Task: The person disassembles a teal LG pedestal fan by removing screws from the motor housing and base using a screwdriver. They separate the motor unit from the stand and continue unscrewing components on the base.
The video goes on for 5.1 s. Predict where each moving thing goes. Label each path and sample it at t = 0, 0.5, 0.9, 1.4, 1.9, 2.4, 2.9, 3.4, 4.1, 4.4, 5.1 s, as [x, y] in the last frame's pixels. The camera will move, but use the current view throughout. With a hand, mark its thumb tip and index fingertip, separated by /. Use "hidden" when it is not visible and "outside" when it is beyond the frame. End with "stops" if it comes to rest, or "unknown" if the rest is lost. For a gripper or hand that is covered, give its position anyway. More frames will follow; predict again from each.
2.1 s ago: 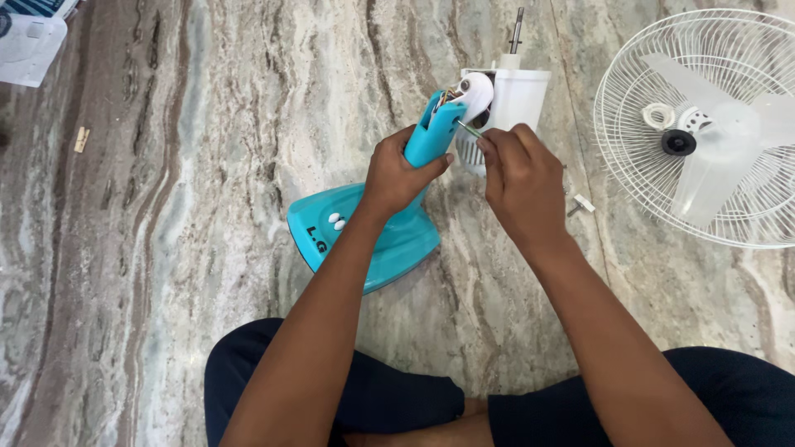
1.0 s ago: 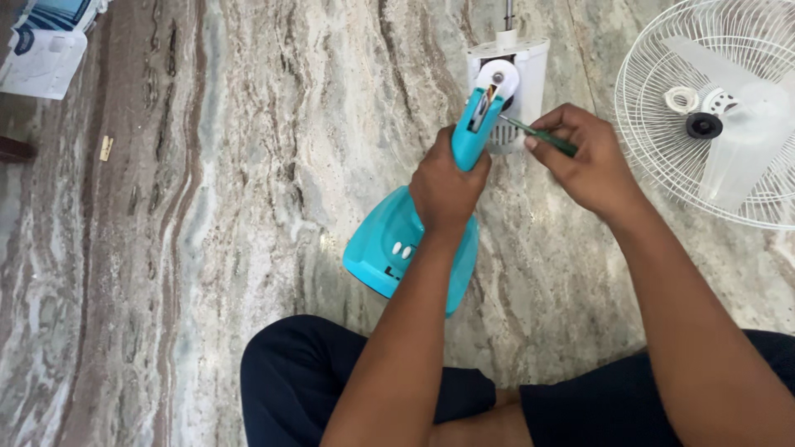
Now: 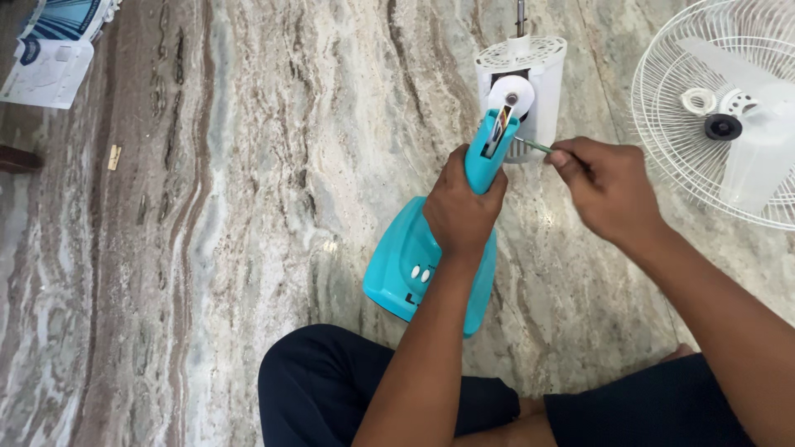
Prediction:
teal fan stand with white motor: [472, 192] [473, 200] [477, 198] [482, 192] [456, 173] [453, 167] [473, 163] [473, 166] [447, 165] [464, 162] [475, 162]
green screwdriver: [547, 150] [546, 156] [551, 153] [539, 156] [543, 148] [514, 164] [525, 166] [542, 161] [563, 134] [525, 169] [537, 160]
left hand: [501, 170]/[465, 146] [498, 171]/[458, 154] [503, 177]/[449, 174] [515, 196]/[465, 152] [491, 162]/[443, 149] [485, 170]/[448, 166] [498, 172]/[466, 167] [504, 175]/[470, 174] [482, 156]/[461, 157] [499, 165]/[482, 162] [499, 165]/[464, 155]
right hand: [552, 157]/[551, 155] [548, 166]/[545, 166] [506, 200]/[542, 164] [497, 189]/[529, 167] [537, 150]/[532, 168] [500, 168]/[501, 157] [512, 165]/[514, 157] [525, 158]/[530, 150] [523, 140]/[535, 132] [481, 176]/[496, 155] [506, 160]/[516, 153]

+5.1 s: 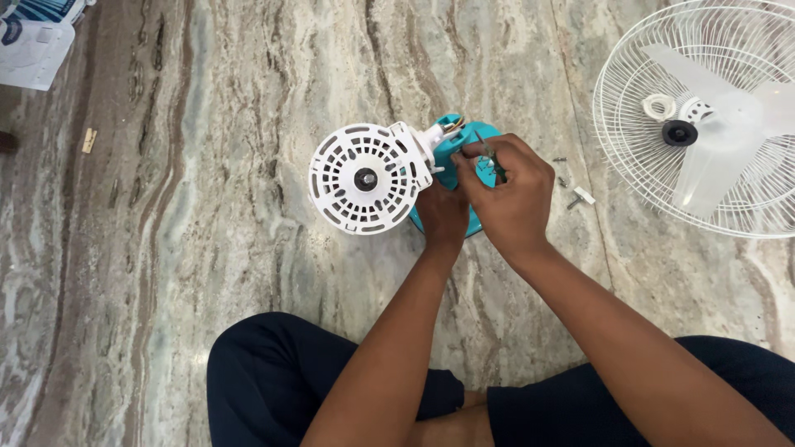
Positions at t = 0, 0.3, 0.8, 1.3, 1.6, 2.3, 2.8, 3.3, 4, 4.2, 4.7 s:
teal fan stand with white motor: [447, 161] [451, 162] [451, 154] [440, 139] [457, 131] [426, 135] [441, 150] [455, 164] [449, 162] stops
green screwdriver: [492, 161] [505, 152] [563, 118] [793, 73] [698, 106] [458, 125] [465, 107] [485, 95] [480, 108] [478, 107] [471, 106]
left hand: [469, 166]/[437, 154] [474, 167]/[444, 153] [478, 157]/[443, 140] [465, 146]/[426, 121] [482, 152]/[462, 125] [456, 143]/[408, 115] [448, 173]/[455, 127] [443, 206]/[478, 149] [435, 201]/[473, 148] stops
right hand: [463, 160]/[472, 154] [468, 153]/[471, 158] [519, 126]/[529, 121] [747, 124]/[776, 44] [697, 94]/[659, 69] [456, 117]/[441, 108] [467, 116]/[465, 94] [480, 106]/[474, 89] [476, 119]/[474, 105] stops

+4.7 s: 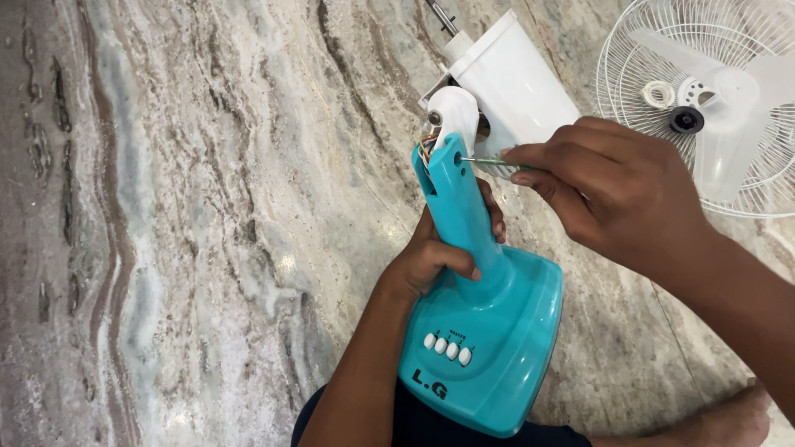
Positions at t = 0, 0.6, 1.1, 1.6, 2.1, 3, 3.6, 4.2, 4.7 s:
teal fan stand with white motor: [466, 223] [449, 215] [478, 219] [461, 214] [467, 214] [468, 213] [468, 212] [470, 215] [480, 221]
green screwdriver: [509, 163] [510, 166] [560, 200] [518, 163] [543, 175] [528, 165] [525, 165] [525, 162] [543, 162]
left hand: [463, 275]/[488, 199] [462, 255]/[469, 184] [479, 255]/[478, 177] [490, 201]/[466, 168] [493, 198]/[472, 164] [492, 199]/[471, 167] [494, 201]/[471, 170] [495, 200]/[474, 169] [510, 209]/[488, 180]
right hand: [524, 180]/[516, 161] [524, 181]/[525, 164] [571, 186]/[565, 220] [537, 175]/[532, 157] [536, 194]/[525, 181] [546, 170]/[535, 185] [535, 174]/[519, 191] [540, 173]/[528, 183] [551, 158]/[554, 154]

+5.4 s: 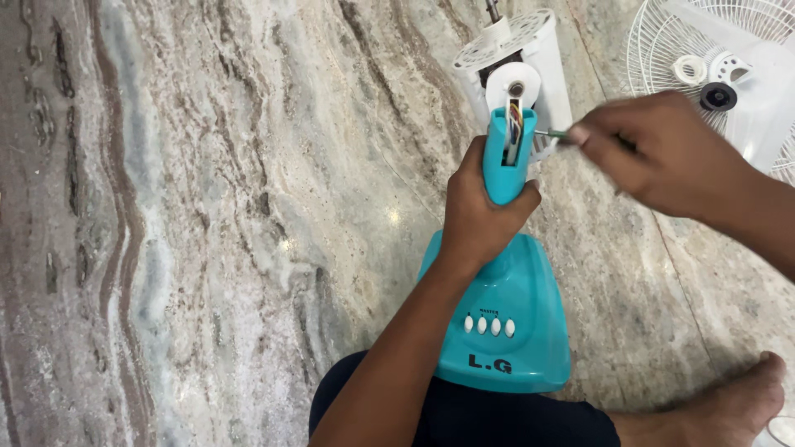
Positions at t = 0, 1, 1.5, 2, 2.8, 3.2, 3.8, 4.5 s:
teal fan stand with white motor: [502, 195] [510, 201] [510, 201] [511, 204] [512, 193] [460, 145] [456, 130] [457, 134]
green screwdriver: [566, 135] [534, 129] [540, 126] [542, 128] [559, 110] [533, 262] [477, 109] [464, 89]
left hand: [534, 184]/[512, 160] [538, 185]/[524, 153] [538, 188]/[524, 155] [541, 189]/[526, 158] [546, 182]/[529, 161] [490, 115]/[454, 91] [499, 128]/[445, 78] [379, 246]/[373, 228]
right hand: [579, 141]/[578, 141] [593, 136]/[548, 113] [581, 132]/[559, 112] [571, 140]/[560, 122] [580, 122]/[587, 105] [524, 286]/[549, 273] [467, 141]/[464, 87] [468, 122]/[460, 75]

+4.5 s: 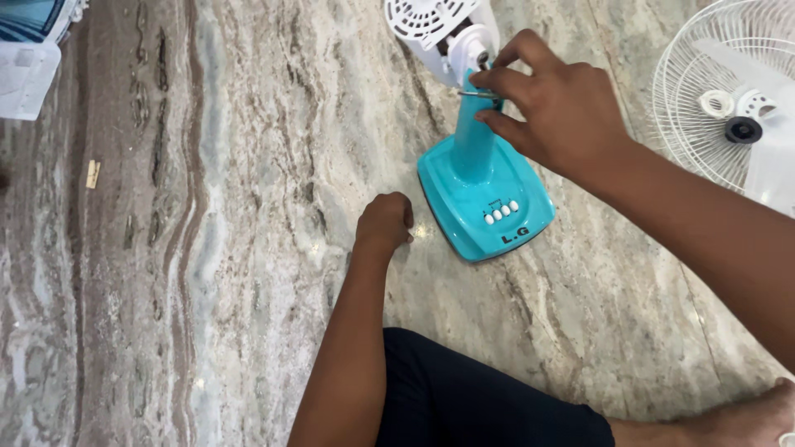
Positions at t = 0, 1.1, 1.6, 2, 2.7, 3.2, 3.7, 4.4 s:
teal fan stand with white motor: [475, 130] [473, 132] [484, 149] [509, 160] [508, 161] [508, 164] [507, 163] [461, 193]
green screwdriver: [482, 94] [458, 123] [432, 75] [435, 138] [496, 157] [696, 183] [659, 159] [587, 112]
small metal nut: hidden hidden [412, 149] [417, 140] [486, 145] hidden hidden hidden
left hand: [407, 241]/[404, 224] [397, 245]/[390, 221] [411, 153]/[410, 149] [416, 144]/[416, 142] [480, 157]/[481, 147] [450, 155]/[445, 169] [474, 145]/[454, 131] [445, 164]/[433, 149]
right hand: [484, 121]/[479, 83] [453, 123]/[485, 87] [431, 101]/[430, 49] [444, 159]/[442, 116] [504, 162]/[494, 145] [665, 185]/[668, 174] [631, 199]/[635, 181] [557, 126]/[548, 113]

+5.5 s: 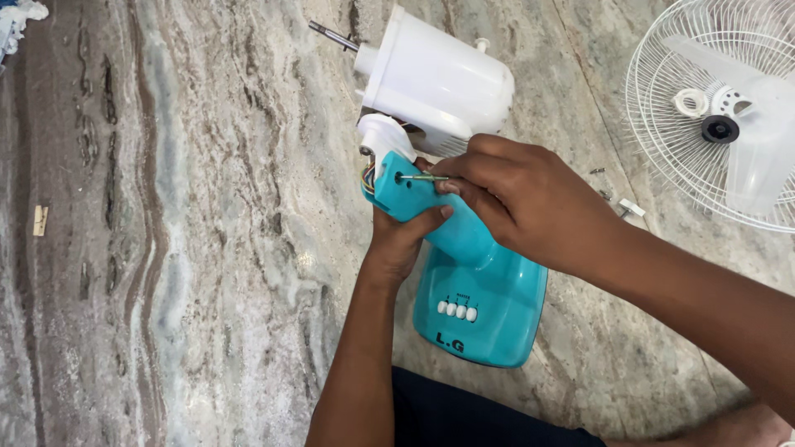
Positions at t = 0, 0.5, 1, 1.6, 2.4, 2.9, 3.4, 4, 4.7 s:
green screwdriver: [432, 178] [461, 169] [436, 171] [442, 174] [444, 175] [443, 176] [449, 175] stops
left hand: [447, 213]/[426, 166] [455, 213]/[432, 162] [461, 215]/[446, 174] [463, 220]/[451, 176] [463, 217]/[450, 165] [467, 220]/[458, 175] stops
right hand: [455, 191]/[439, 175] [471, 190]/[448, 175] [478, 183]/[458, 165] [488, 172]/[464, 159] [468, 193]/[458, 167] [491, 176]/[462, 160] [483, 178]/[463, 158] [480, 187]/[463, 164] [500, 185]/[478, 163]

